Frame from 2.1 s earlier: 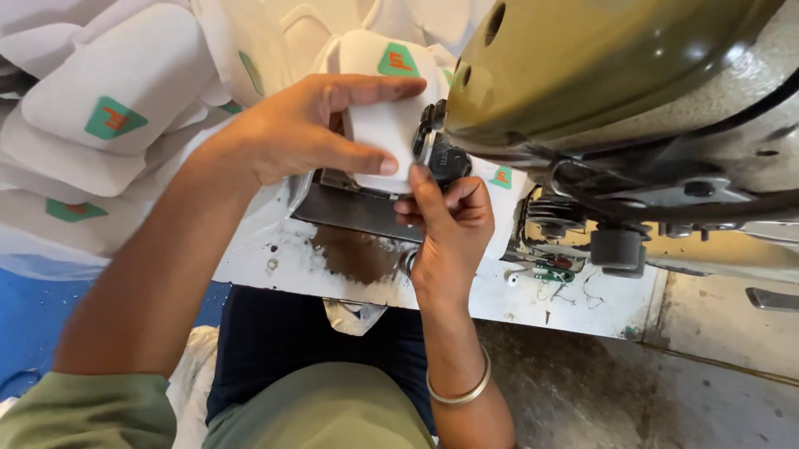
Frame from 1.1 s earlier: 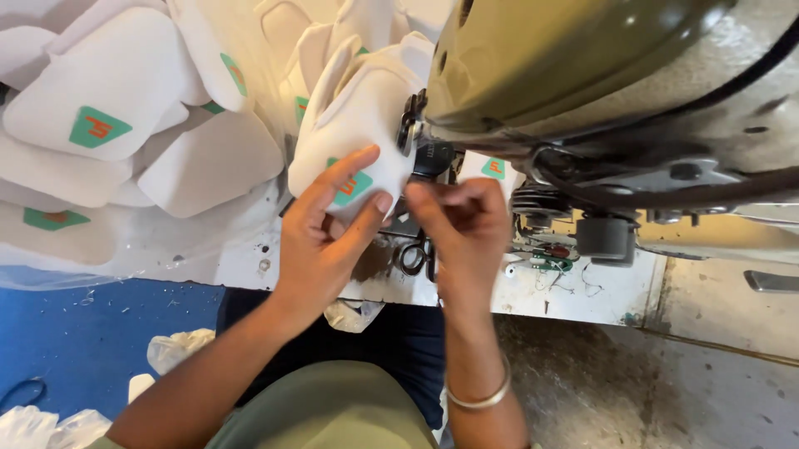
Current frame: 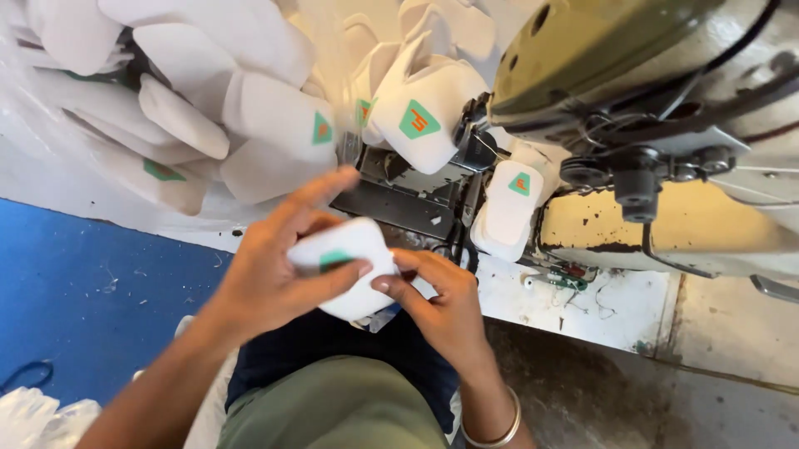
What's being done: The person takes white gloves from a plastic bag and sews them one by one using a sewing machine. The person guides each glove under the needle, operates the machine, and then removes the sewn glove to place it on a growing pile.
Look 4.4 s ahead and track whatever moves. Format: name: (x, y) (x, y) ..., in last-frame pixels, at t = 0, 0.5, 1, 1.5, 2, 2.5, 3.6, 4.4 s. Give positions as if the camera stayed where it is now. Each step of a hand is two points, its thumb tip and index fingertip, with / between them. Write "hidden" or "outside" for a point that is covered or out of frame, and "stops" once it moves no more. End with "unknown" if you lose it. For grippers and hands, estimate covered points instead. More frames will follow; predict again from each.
white padded fabric piece with green logo: (347, 268) (414, 242) (453, 153) (440, 129) (456, 94) (407, 100) (431, 110) (433, 103)
white padded fabric piece with green logo: (281, 118) (281, 118) (281, 118) (281, 118) (281, 118) (281, 118) (281, 118) (307, 205)
left hand: (363, 277)/(353, 182) (430, 292)/(447, 245) (480, 211)/(480, 136) (451, 189)/(468, 120) (454, 135)/(498, 70) (438, 133)/(419, 83) (463, 132)/(467, 97) (289, 234)/(278, 208)
right hand: (382, 286)/(392, 246) (454, 261)/(445, 242) (518, 175)/(531, 174) (688, 256)/(704, 270) (476, 151)/(488, 177) (473, 152)/(491, 174) unknown

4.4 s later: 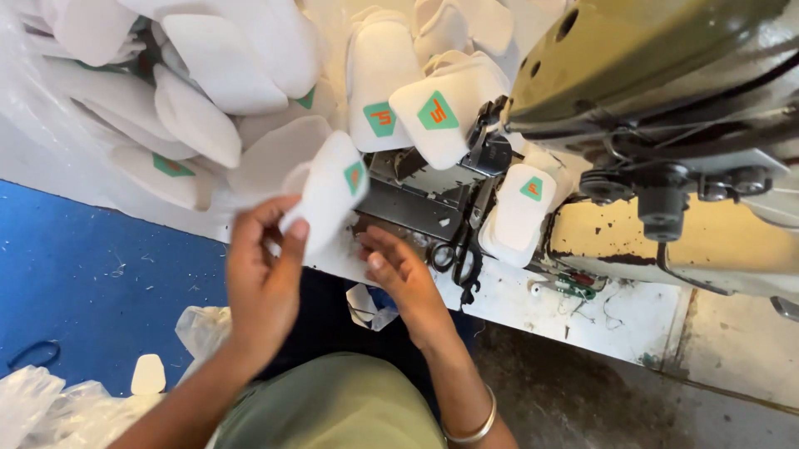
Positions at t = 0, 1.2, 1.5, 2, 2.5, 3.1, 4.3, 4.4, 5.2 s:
white padded fabric piece with green logo: (325, 200) (443, 186) (447, 154) (455, 136) (464, 101) (427, 131) (454, 119) stops
left hand: (308, 228)/(298, 201) (489, 242)/(490, 170) (480, 205)/(488, 128) (465, 189)/(495, 116) (465, 135)/(507, 84) (438, 162)/(432, 125) (238, 73)/outside (230, 80)/outside (332, 296)/(348, 303)
right hand: (378, 256)/(373, 235) (496, 188)/(506, 186) (611, 208)/(673, 215) (667, 251)/(669, 261) (498, 153)/(515, 181) (505, 155)/(520, 180) (647, 267)/(674, 275) (530, 249)/(550, 245) (421, 287)/(393, 266)

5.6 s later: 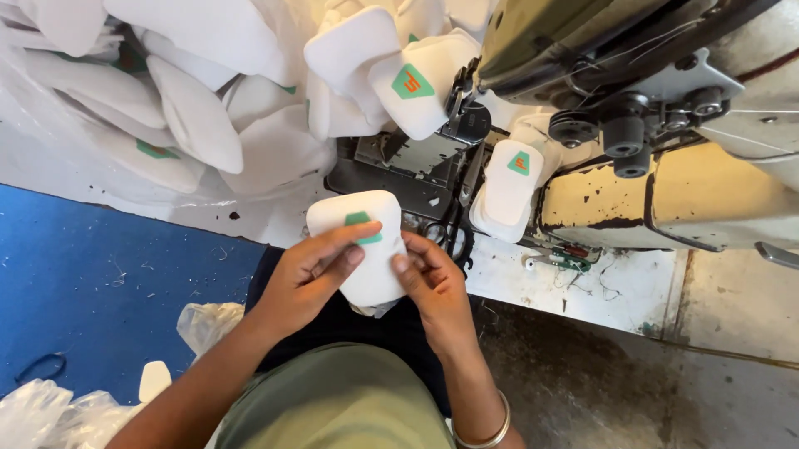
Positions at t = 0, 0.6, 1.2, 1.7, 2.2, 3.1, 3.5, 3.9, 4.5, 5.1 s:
white padded fabric piece with green logo: (360, 247) (374, 290) (363, 286) (382, 277) (396, 244) (427, 76) (418, 68) (432, 45) (390, 65) (418, 61)
left hand: (357, 266)/(375, 240) (374, 257)/(374, 252) (394, 247)/(380, 232) (378, 296)/(379, 232) (405, 291)/(428, 256) (436, 137)/(448, 68) (424, 127)/(440, 58) (421, 78)/(461, 32) (389, 82)/(375, 50) (428, 81)/(426, 48)
right hand: (398, 267)/(394, 240) (408, 281)/(400, 281) (386, 291)/(383, 277) (418, 283)/(408, 268) (436, 259)/(429, 245) unknown

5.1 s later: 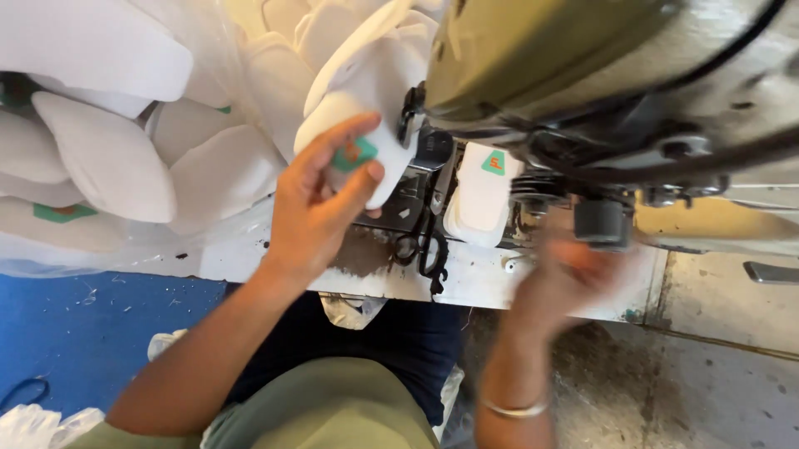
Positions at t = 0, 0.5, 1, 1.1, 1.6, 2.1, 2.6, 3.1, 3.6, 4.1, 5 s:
white padded fabric piece with green logo: hidden hidden hidden hidden (287, 290) (338, 329) (375, 259) (382, 161) (367, 153) (378, 99) (357, 157)
left hand: (375, 164)/(369, 116) (349, 103)/(339, 78) (154, 135)/(118, 87) (42, 120)/outside (196, 340)/(211, 352) (313, 385)/(324, 344) (405, 343)/(406, 279) (417, 227)/(409, 135) (388, 229)/(400, 135) (383, 162)/(408, 74) (381, 218)/(375, 176)
right hand: (553, 207)/(584, 216) (737, 253)/(762, 267) (437, 303)/(453, 297) (398, 317)/(410, 308) (362, 346)/(346, 323) (370, 391)/(371, 336) (424, 266)/(423, 248) (542, 194)/(583, 195) (677, 254)/(695, 260) (428, 168)/(453, 196) (415, 175)/(444, 196)

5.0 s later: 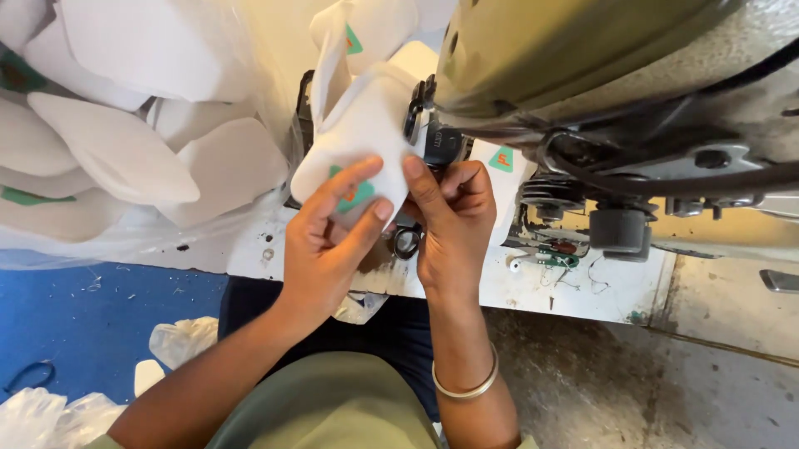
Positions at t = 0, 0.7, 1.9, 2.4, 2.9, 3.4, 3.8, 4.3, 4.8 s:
white padded fabric piece with green logo: (358, 150) (367, 121) (367, 121) (367, 121) (367, 121) (367, 121) hidden hidden hidden
white padded fabric piece with green logo: hidden hidden (336, 321) (357, 293) (371, 205) (372, 158) (363, 148) (380, 99) (335, 151)
left hand: (382, 214)/(376, 170) (247, 137)/(232, 77) (324, 391)/(340, 358) (367, 375)/(383, 331) (423, 278)/(404, 203) (403, 237)/(403, 141) (375, 230)/(397, 124) (394, 174)/(417, 77) (343, 205)/(330, 166)
right hand: (418, 170)/(447, 192) (675, 269)/(719, 290) (376, 352)/(370, 333) (399, 326)/(399, 309) (427, 210)/(435, 200) (727, 269)/(767, 293) (545, 252)/(558, 253) (426, 180)/(452, 209) (421, 179)/(445, 206)

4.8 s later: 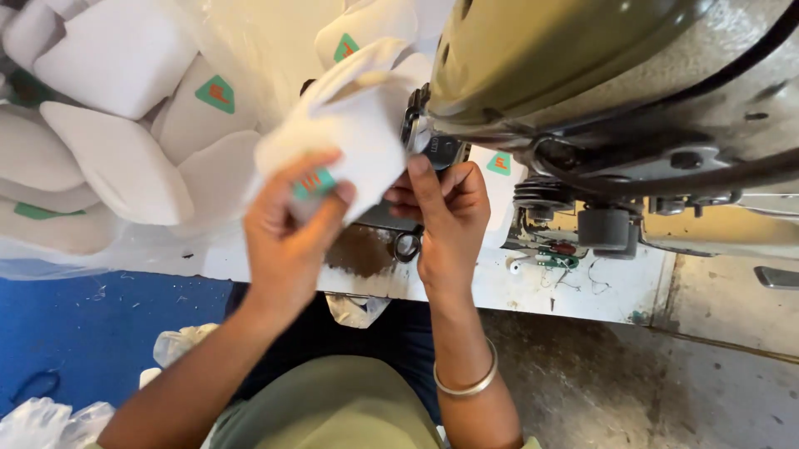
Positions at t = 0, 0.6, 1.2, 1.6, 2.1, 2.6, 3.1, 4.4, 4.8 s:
white padded fabric piece with green logo: (337, 147) (354, 119) (359, 139) stops
white padded fabric piece with green logo: (119, 162) (119, 162) (119, 185) (350, 276) (358, 314) (374, 232) (362, 176) (340, 130) (347, 181)
left hand: (345, 194)/(332, 157) (374, 163)/(371, 118) (154, 229)/outside (323, 381)/(307, 348) (333, 405)/(357, 369) (412, 324)/(403, 252) (399, 246)/(393, 157) (380, 193)/(364, 120) (356, 231)/(343, 190)
right hand: (420, 169)/(443, 195) (637, 234)/(675, 253) (571, 274)/(600, 266) (348, 329)/(335, 304) (374, 383)/(364, 358) (419, 254)/(417, 232) (661, 242)/(717, 266) (415, 181)/(444, 201) (419, 182)/(443, 201)

